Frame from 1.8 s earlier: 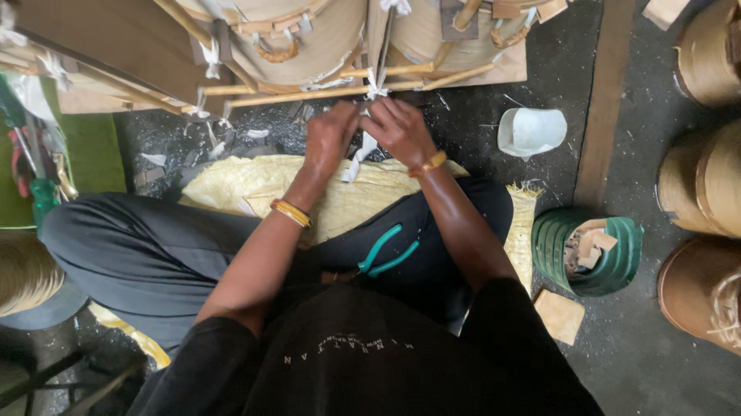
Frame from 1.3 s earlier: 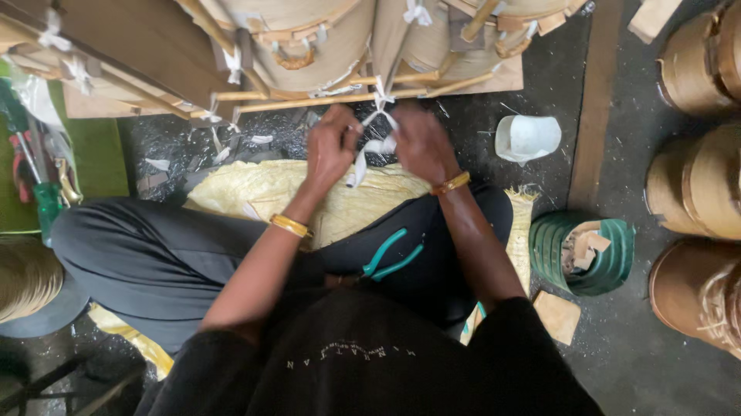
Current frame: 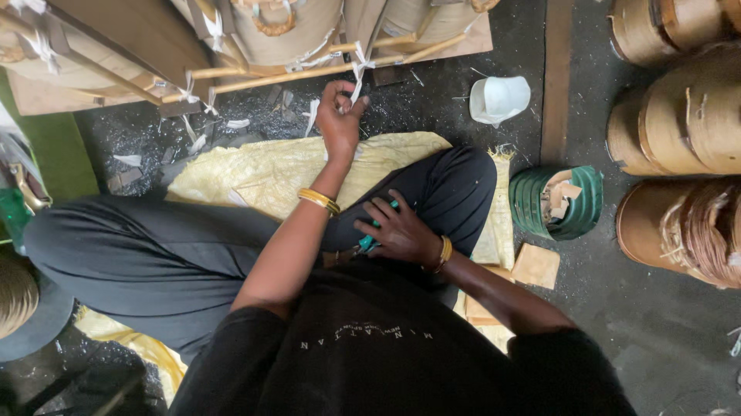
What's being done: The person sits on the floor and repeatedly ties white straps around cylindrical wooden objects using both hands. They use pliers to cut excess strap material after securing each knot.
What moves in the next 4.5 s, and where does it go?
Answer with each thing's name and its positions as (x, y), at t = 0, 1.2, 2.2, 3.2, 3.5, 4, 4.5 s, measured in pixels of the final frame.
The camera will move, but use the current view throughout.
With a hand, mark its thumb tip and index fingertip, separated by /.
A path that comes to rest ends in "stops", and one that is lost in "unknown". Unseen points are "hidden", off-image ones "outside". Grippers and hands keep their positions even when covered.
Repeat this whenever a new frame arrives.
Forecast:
teal-handled pliers: (366, 243) (388, 107) (404, 230) (443, 287) stops
white strap: (351, 95) (361, 120) (341, 170) (426, 109) (451, 103) (453, 28) (456, 21)
left hand: (362, 100)/(350, 90) (365, 99)/(365, 106) (335, 151)/(339, 152) (440, 6)/outside (438, 26)/(436, 13) (422, 48)/(428, 5) (420, 21)/(418, 11)
right hand: (372, 251)/(356, 222) (385, 120)/(381, 100) (413, 230)/(403, 203) (455, 2)/outside (464, 14)/outside (451, 34)/(455, 16) (455, 36)/(450, 7)

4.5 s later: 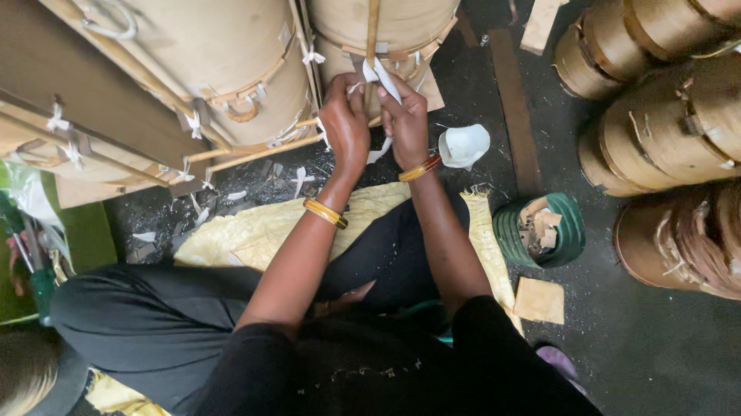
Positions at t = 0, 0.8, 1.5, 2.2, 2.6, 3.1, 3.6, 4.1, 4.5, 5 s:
white strap: (382, 83) (369, 110) (366, 100) (381, 106) (384, 83) (368, 105) (384, 124) (376, 118) (392, 90) (385, 134)
left hand: (356, 90)/(353, 83) (369, 97)/(378, 95) (362, 108)/(368, 112) (366, 127)/(368, 107) (360, 131)/(366, 107) (380, 122)/(375, 109) (365, 109)/(359, 100) (367, 115)/(366, 99) (374, 127)/(367, 123) (371, 122)/(367, 114)
right hand: (380, 94)/(373, 74) (380, 127)/(373, 112) (377, 99)/(368, 101) (391, 100)/(391, 123) (400, 53)/(394, 78) (392, 112)/(373, 98) (386, 112)/(380, 108) (380, 113)/(383, 105) (405, 64)/(399, 64) (403, 131)/(386, 116)

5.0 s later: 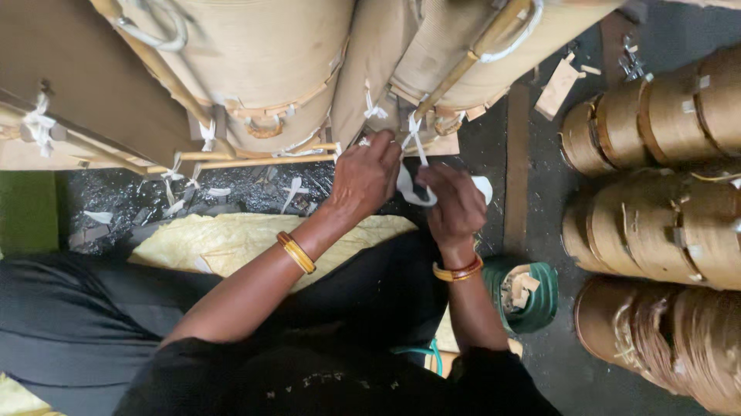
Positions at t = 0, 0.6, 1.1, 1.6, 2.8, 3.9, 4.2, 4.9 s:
teal-handled pliers: (417, 350) (444, 288) (461, 251) (429, 159) (424, 177) (346, 325) stops
white strap: (412, 179) (391, 133) (396, 127) (406, 136) (379, 207) (512, 147) (598, 108) (558, 21)
left hand: (398, 160)/(396, 150) (402, 132)/(407, 132) (394, 136)/(391, 139) (402, 139)/(410, 154) (389, 156)/(392, 165) outside outside (505, 17)/outside
right hand: (433, 185)/(422, 166) (376, 381)/(373, 353) (445, 264)/(445, 264) (416, 170)/(420, 154) (412, 200)/(413, 204) unknown

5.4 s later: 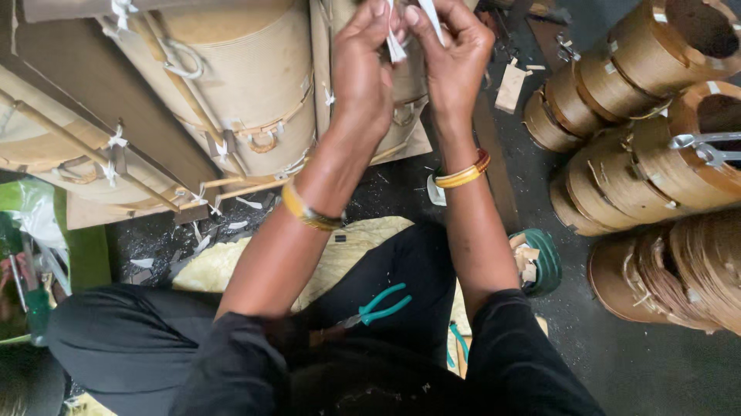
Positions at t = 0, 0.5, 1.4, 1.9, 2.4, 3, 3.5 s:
white strap: (411, 25) (411, 51) (403, 16) (415, 6) (415, 16) (405, 5) (431, 29)
left hand: (385, 10)/(396, 19) (404, 35)/(420, 34) (403, 28)/(411, 41) (399, 35)/(403, 11) (393, 57)/(392, 44) (418, 35)/(409, 18) (401, 27)/outside
right hand: (415, 13)/(416, 12) (421, 56)/(419, 44) (420, 10)/(406, 17) (426, 18)/(417, 26) outside (420, 38)/(404, 14) (432, 22)/(427, 7)

